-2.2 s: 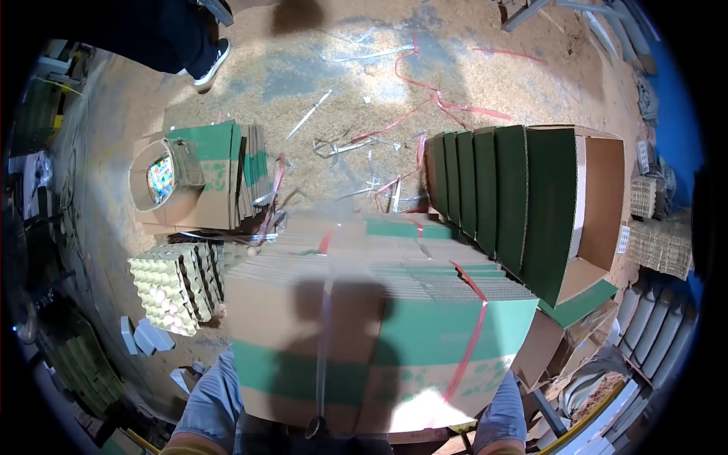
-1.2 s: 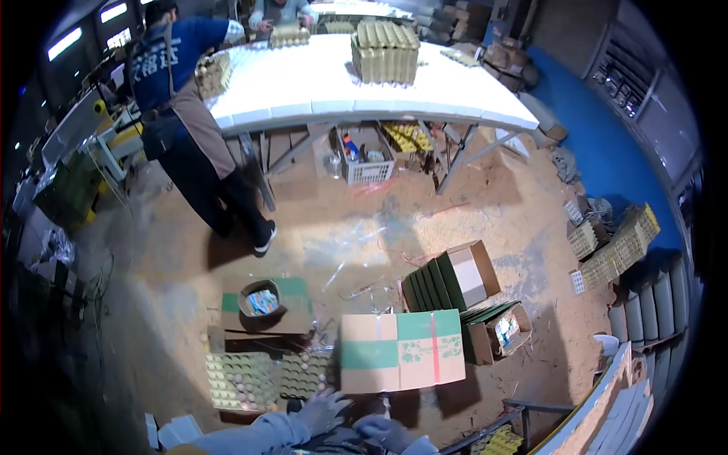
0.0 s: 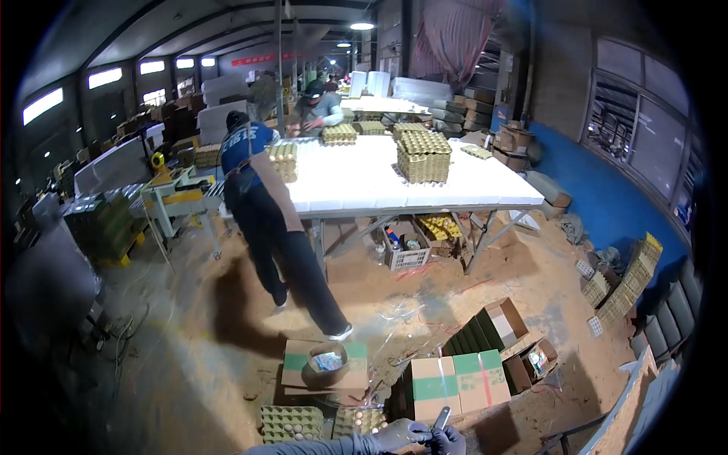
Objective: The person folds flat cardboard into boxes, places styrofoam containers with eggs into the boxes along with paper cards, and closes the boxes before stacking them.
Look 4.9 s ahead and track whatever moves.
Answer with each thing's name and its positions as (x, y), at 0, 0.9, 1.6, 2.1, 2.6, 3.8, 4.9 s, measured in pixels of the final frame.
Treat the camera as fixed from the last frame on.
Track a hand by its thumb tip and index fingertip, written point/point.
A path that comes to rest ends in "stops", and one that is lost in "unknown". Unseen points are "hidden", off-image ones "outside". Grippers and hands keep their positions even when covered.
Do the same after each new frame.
small utility knife: (441, 419) (449, 447) (428, 436) (417, 429) (445, 427) hidden hidden
left hand: (426, 440)/(432, 434) (474, 433)/(474, 431) (479, 399)/(488, 385) (479, 400)/(488, 387) (480, 400)/(488, 388) (486, 401)/(490, 388) outside
right hand: (430, 445)/(442, 421) (450, 452)/(443, 451) (454, 425)/(450, 426) (428, 431)/(428, 431) (436, 432)/(434, 432) (445, 428)/(440, 427) outside/(433, 454)

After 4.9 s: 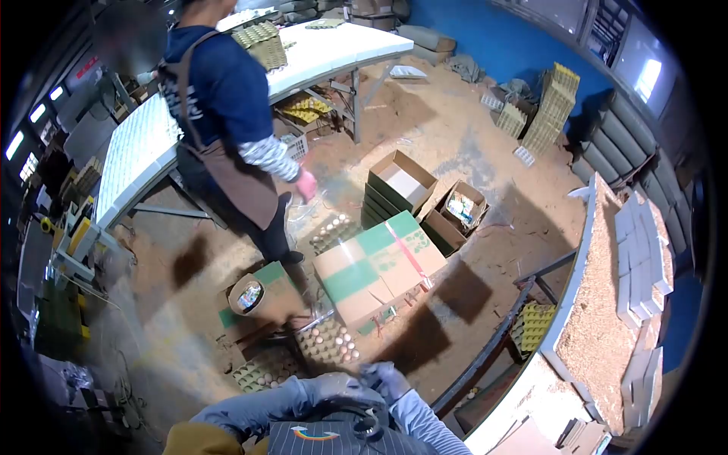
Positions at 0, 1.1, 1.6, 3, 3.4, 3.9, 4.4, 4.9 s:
small stack of flat green and brown cartons: hidden hidden hidden hidden (386, 254) (382, 276) (471, 290) outside
small cardboard tub of colorful cards: (463, 208) (463, 208) (461, 201) (559, 388) stops
left hand: (357, 396)/(357, 391) (365, 361)/(358, 354) (391, 353)/(382, 348) (320, 303)/(315, 309) (322, 291)/(341, 297) (324, 292)/(333, 299) (375, 268)/(384, 279) (504, 414)/(489, 430)
right hand: (380, 366)/(369, 367) (454, 267)/(457, 268) (465, 214)/(467, 218) (487, 332)/(480, 333) (429, 244)/(430, 256) (422, 281)/(416, 287) (528, 339)/(514, 334) outside

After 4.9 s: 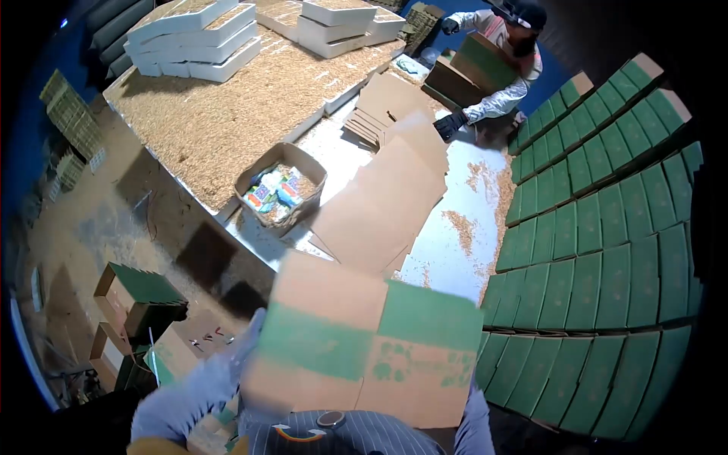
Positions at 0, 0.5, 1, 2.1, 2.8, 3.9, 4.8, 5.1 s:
small stack of flat green and brown cartons: (366, 344) (385, 264) (371, 252) (324, 209) stops
green and brown carton: hidden hidden hidden (517, 242) (471, 186) (405, 237) (397, 275) (409, 270)
left hand: (272, 317)/(297, 329) (311, 220)/(302, 211) (301, 253)/(301, 218) (388, 253)/(394, 219) (385, 252)/(389, 221) (403, 164)/(409, 154) (361, 277)/(413, 251) (361, 198)/(364, 187)
right hand: (468, 332)/(449, 325) (462, 300)/(443, 293) (441, 295)/(428, 292) (529, 295)/(529, 293) (480, 242)/(482, 241) (484, 281)/(489, 270) (465, 277)/(468, 268) (495, 263)/(487, 249)

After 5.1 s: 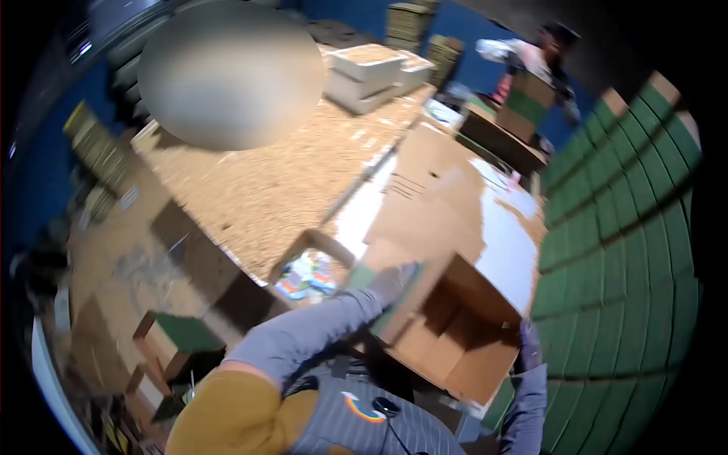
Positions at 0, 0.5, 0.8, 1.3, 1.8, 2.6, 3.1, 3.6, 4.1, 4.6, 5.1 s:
small cardboard tub of colorful cards: (309, 273) (309, 273) (309, 273) (309, 273) (309, 273) (309, 273) (307, 263) (302, 258) stops
green and brown carton: (449, 330) (456, 342) (458, 342) (451, 339) (430, 349) (437, 335) (430, 331) (430, 331) (430, 331) (430, 331) (424, 328)
styrofoam container filled with husks: hidden (267, 232) (256, 229) (202, 226) (506, 266) (429, 333) (421, 331) (421, 331) (421, 331) hidden hidden
brown cardboard liner sheet: hidden hidden hidden hidden hidden (439, 218) (424, 189) (531, 262) (561, 279) (435, 335) (429, 332)
left hand: (409, 276)/(411, 263) (231, 254)/(238, 253) (227, 239)/(207, 243) (160, 241)/(170, 243) (455, 240)/(447, 232) (423, 307)/(418, 267) (283, 243)/(281, 237) (310, 259)/(302, 258) (388, 288)/(392, 269) (408, 316)/(404, 316) (397, 285)/(389, 259)
right hand: (528, 330)/(522, 315) (522, 320)/(514, 315) (523, 319)/(515, 315) (520, 312)/(510, 310) (519, 310)/(506, 312) (445, 239)/(452, 216) (468, 196)/(469, 192) (552, 317)/(552, 312) (555, 357)/(561, 349) (448, 378)/(450, 373) (475, 357)/(468, 342)

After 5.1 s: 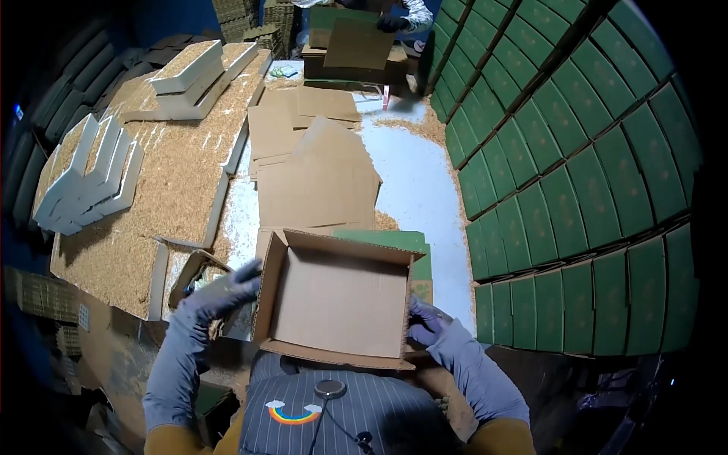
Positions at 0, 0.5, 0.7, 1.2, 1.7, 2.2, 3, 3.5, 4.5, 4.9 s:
green and brown carton: (338, 300) (353, 280) (444, 203) (412, 183) stops
green and brown carton: hidden hidden (342, 288) (342, 288) (279, 283) (278, 285) (284, 288) (278, 282) (316, 285) (314, 290)
styrofoam container filled with husks: hidden hidden hidden hidden (182, 209) (182, 209) (182, 209) (182, 209) (182, 209) (177, 194)
brown cardboard liner sheet: (341, 304) (361, 283) (432, 207) (420, 182) stops
left hand: (269, 283)/(262, 255) (304, 276)/(295, 265) (322, 289)/(308, 260) (325, 294)/(308, 262) (253, 283)/(239, 253) (202, 315)/(211, 295) (254, 300)/(283, 283) (243, 231)/(236, 191) (186, 234)/(180, 236) (163, 206)/(145, 221)
right hand: (403, 308)/(394, 291) (411, 278)/(409, 266) (484, 224)/(473, 221) (455, 250)/(435, 251) (379, 275)/(362, 280) (412, 255)/(417, 235) (282, 335)/(300, 325) (355, 351)/(337, 292) (383, 243)/(382, 242) (385, 247)/(384, 245)

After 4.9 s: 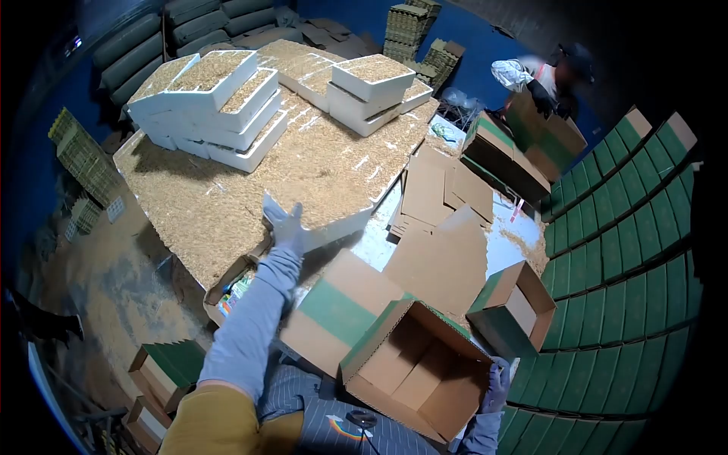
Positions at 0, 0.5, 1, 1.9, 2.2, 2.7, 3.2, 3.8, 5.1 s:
small cardboard tub of colorful cards: (231, 293) (231, 293) (231, 293) (251, 299) (262, 290) stops
green and brown carton: (512, 308) (512, 308) (512, 308) (512, 308) (512, 308) (512, 308) (512, 308) (512, 308) (496, 293)
green and brown carton: (419, 370) (425, 354) (407, 413) (411, 362) (411, 362) (411, 362) (411, 362) (405, 360) (528, 330)
styrofoam container filled with husks: (318, 202) (338, 224) (433, 354) (398, 362) (398, 362) (398, 362) hidden hidden hidden
brown cardboard liner sheet: hidden hidden (487, 278) (435, 261) (465, 241) (518, 308) (423, 360) (404, 366) (533, 328)
left hand: (299, 206)/(266, 203) (266, 231)/(280, 220) (398, 348)/(393, 302) (223, 292)/(213, 280) (264, 281)/(254, 268) (264, 279)/(261, 272) (392, 361)/(391, 347) (358, 331)/(355, 308) (476, 301)/(480, 277)
right hand: (496, 365)/(493, 361) (499, 347)/(494, 343) (497, 344)/(489, 336) (462, 274)/(468, 263) (508, 272)/(510, 266) (533, 363)/(539, 354) (433, 418)/(430, 416) (461, 392)/(455, 377) (548, 361)/(544, 354)

